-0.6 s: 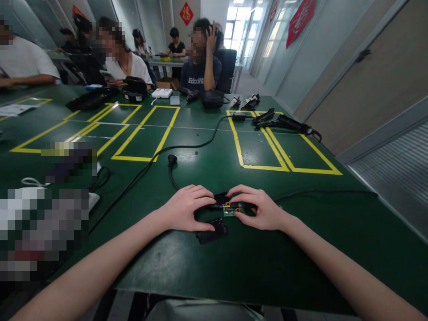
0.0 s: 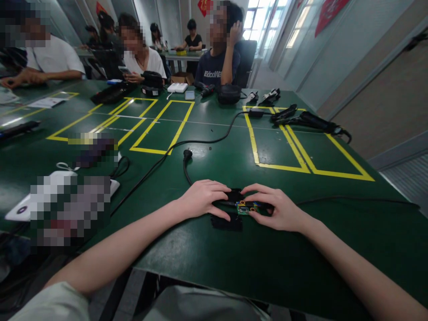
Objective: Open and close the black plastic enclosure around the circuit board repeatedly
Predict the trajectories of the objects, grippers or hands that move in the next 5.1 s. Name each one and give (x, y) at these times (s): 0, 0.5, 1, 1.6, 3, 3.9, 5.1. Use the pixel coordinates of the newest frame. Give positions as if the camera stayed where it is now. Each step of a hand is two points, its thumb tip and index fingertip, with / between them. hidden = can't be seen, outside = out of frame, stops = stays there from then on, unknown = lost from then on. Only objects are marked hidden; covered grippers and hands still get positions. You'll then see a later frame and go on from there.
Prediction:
green circuit board with black power cord: (245, 209) (233, 204) (230, 209) (226, 204) (227, 206) (227, 206) hidden
black plastic enclosure lid: (235, 194) (232, 189) (232, 189) (232, 189) (232, 189) (232, 191) (234, 206)
black plastic enclosure base: (227, 223) (227, 223) (227, 223) (227, 223) (227, 223) (227, 223) (229, 212)
left hand: (230, 222)/(226, 202) (229, 216)/(225, 200) (223, 204)/(218, 198) (215, 204)/(219, 201) (215, 203)/(214, 206) (218, 202)/(223, 185) (218, 215)/(221, 206)
right hand: (249, 211)/(242, 208) (235, 209)/(229, 202) (230, 218)/(223, 204) (231, 210)/(223, 197) (242, 202)/(245, 212) (240, 199)/(234, 189) (235, 217)/(236, 210)

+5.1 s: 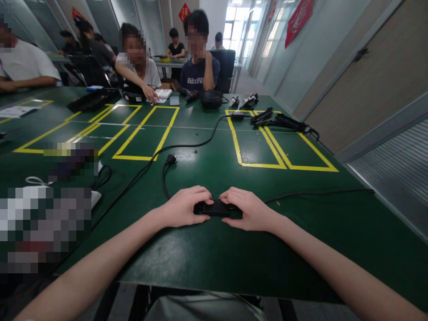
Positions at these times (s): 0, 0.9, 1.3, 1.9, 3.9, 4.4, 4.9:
green circuit board with black power cord: hidden hidden hidden hidden hidden (300, 160) (289, 162)
black plastic enclosure lid: (216, 206) (216, 205) (217, 206) (216, 203) hidden (309, 161) (283, 161)
black plastic enclosure base: (216, 213) (215, 211) (216, 211) (216, 209) hidden (292, 162) (275, 165)
left hand: (206, 218)/(209, 208) (212, 212)/(213, 203) (216, 214)/(215, 201) (217, 210)/(208, 203) (211, 208)/(217, 202) stops
right hand: (223, 218)/(224, 210) (216, 217)/(216, 202) stops

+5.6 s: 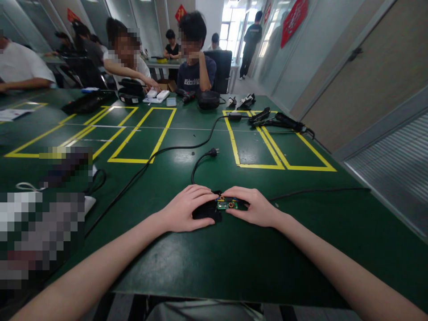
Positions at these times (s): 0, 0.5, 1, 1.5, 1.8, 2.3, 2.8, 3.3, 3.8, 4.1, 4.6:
green circuit board with black power cord: (227, 204) (221, 206) (217, 206) (208, 200) (209, 200) (210, 200) (209, 200) (209, 200) (209, 198) (212, 208) (210, 209)
black plastic enclosure lid: (217, 194) (213, 189) (211, 186) stops
black plastic enclosure base: (209, 213) (214, 222) (211, 215) stops
left hand: (214, 222)/(220, 199) (215, 228)/(219, 191) (206, 202)/(210, 194) (197, 196)/(199, 198) (198, 196)/(199, 198) (200, 200)/(201, 189) (200, 211)/(202, 187) (200, 211)/(202, 188) (194, 196)/(196, 193) (193, 207)/(193, 208) (192, 212)/(191, 211)
right hand: (226, 209)/(219, 200) (219, 212)/(214, 201) (216, 215)/(208, 196) (217, 204)/(211, 195) (216, 204)/(209, 193) (219, 206)/(214, 188) (222, 210)/(213, 192) (222, 211)/(213, 188) (229, 198)/(226, 200) (232, 206)/(230, 206) (227, 208)/(222, 207)

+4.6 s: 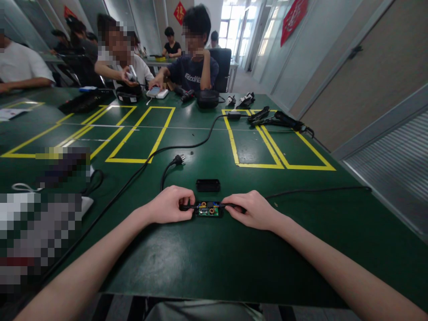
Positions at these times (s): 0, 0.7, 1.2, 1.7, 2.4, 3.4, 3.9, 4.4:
black plastic enclosure lid: (208, 185) (208, 185) (208, 185) (208, 185) (211, 195) (207, 207) (208, 210) (216, 213)
left hand: (191, 212)/(190, 211) (194, 210)/(191, 211) (199, 207)/(192, 209) (198, 207)/(203, 191) (199, 206)/(198, 198) (198, 215)/(198, 203) (199, 218)/(198, 211) (222, 226)/(225, 196)
right hand: (226, 208)/(221, 206) (223, 204)/(225, 212) (221, 200)/(224, 207) (223, 194)/(218, 179) (221, 197)/(220, 190) (221, 211)/(219, 207) (221, 212)/(219, 212) (219, 208)/(222, 218)

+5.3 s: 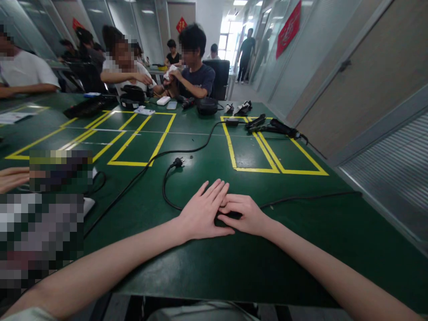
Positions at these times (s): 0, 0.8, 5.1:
black plastic enclosure lid: (226, 215) (211, 209) hidden
black plastic enclosure base: (224, 222) (211, 215) hidden
left hand: (234, 234)/(229, 186) (212, 221)/(218, 198) (206, 213)/(211, 211)
right hand: (218, 214)/(223, 219) (213, 216)/(215, 210) unknown

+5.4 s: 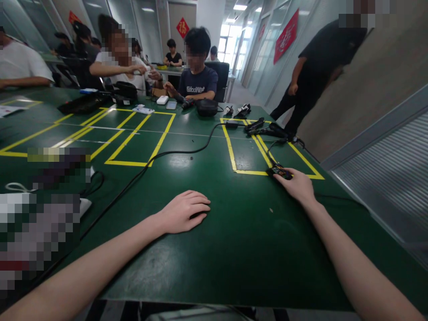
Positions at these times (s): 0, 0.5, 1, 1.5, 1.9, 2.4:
green circuit board with black power cord: hidden (223, 211) (223, 209) (217, 208) (215, 210) (213, 206)
black plastic enclosure lid: hidden (213, 203) (215, 199) (214, 194) stops
left hand: (206, 214)/(212, 212) (209, 220)/(215, 206) (210, 223)/(216, 196) (209, 236)/(217, 198) (214, 220)/(216, 200) (204, 205)/(206, 203)

